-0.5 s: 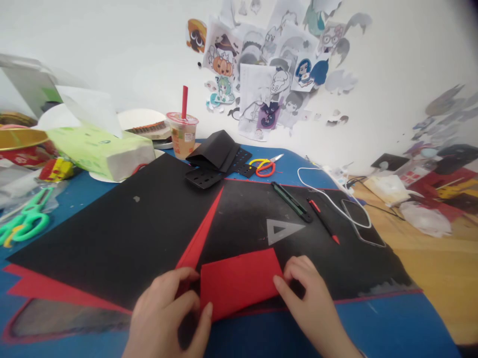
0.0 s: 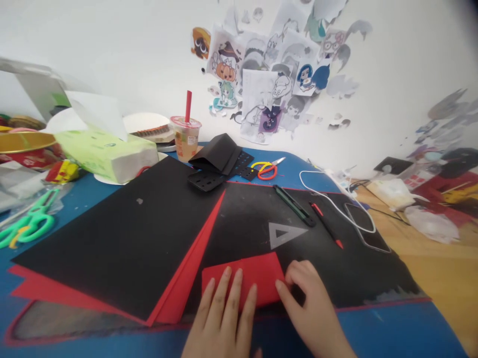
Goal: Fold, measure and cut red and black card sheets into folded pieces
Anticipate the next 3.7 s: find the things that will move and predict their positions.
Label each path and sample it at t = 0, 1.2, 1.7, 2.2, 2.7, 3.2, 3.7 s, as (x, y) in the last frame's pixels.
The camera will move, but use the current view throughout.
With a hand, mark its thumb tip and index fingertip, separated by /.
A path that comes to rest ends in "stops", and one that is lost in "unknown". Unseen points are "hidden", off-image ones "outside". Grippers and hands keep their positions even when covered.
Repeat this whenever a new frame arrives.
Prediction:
left hand: (248, 328)/(256, 287) outside/(259, 291) outside/(252, 304) outside/(249, 304) (242, 348)/(252, 301) outside/(263, 282) (259, 329)/(255, 269)
right hand: (280, 277)/(293, 298) (275, 305)/(268, 279) (264, 324)/(251, 290) (264, 326)/(251, 293) (291, 321)/(272, 290) (284, 279)/(274, 292) (255, 234)/(254, 246)

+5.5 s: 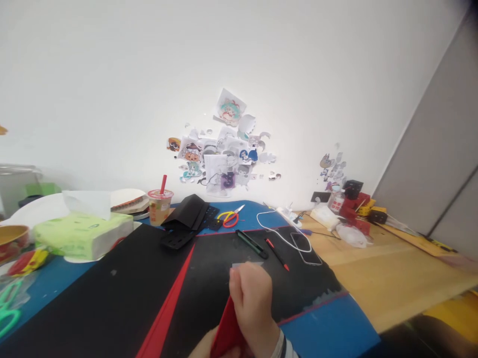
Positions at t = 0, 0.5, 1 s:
creased red card sheet: (228, 328) (217, 306) (235, 307)
right hand: (238, 270)/(233, 291) (220, 330)/(224, 263) (269, 287)/(252, 260)

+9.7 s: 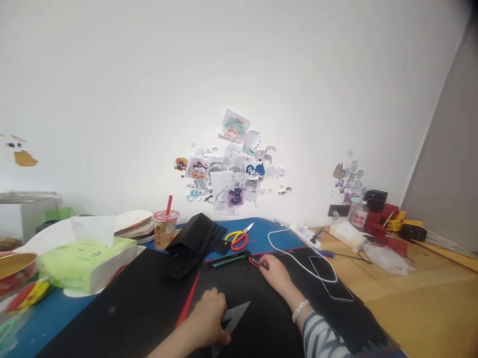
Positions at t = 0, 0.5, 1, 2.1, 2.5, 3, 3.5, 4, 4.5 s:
translucent triangular set square: (229, 323) (179, 325) (124, 327) stops
red and black pen: (257, 263) (258, 263) (258, 261) (263, 280) (277, 255) (269, 253) (282, 253) (270, 257) (267, 257)
black perforated cross-shaped card: (196, 258) (196, 258) (201, 236) (238, 246) (236, 247) (234, 266) (239, 243) (227, 249) (227, 269)
right hand: (258, 265)/(260, 262) (260, 265)/(261, 264) (264, 267)/(260, 265) (250, 256)/(251, 260) (264, 246)/(265, 250) (259, 259)/(257, 253) (270, 247)/(269, 243) (256, 256)/(257, 253) (260, 251)/(257, 248)

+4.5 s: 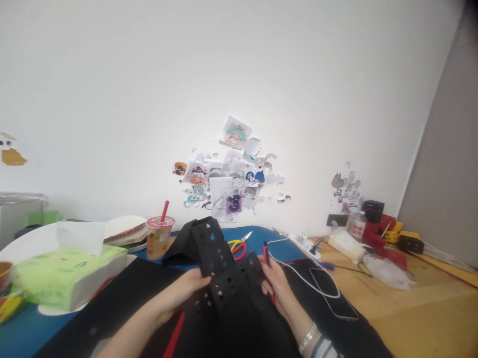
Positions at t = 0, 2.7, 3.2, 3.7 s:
creased red card sheet: hidden (248, 355) (256, 354) outside
red and black pen: (268, 270) (310, 307) (333, 317) (325, 331)
black perforated cross-shaped card: (226, 283) (211, 285) stops
left hand: (219, 275)/(221, 285) (207, 344)/(204, 351) unknown
right hand: (261, 263)/(258, 259) (310, 321)/(308, 303) (326, 328)/(310, 317) (314, 339)/(309, 343)

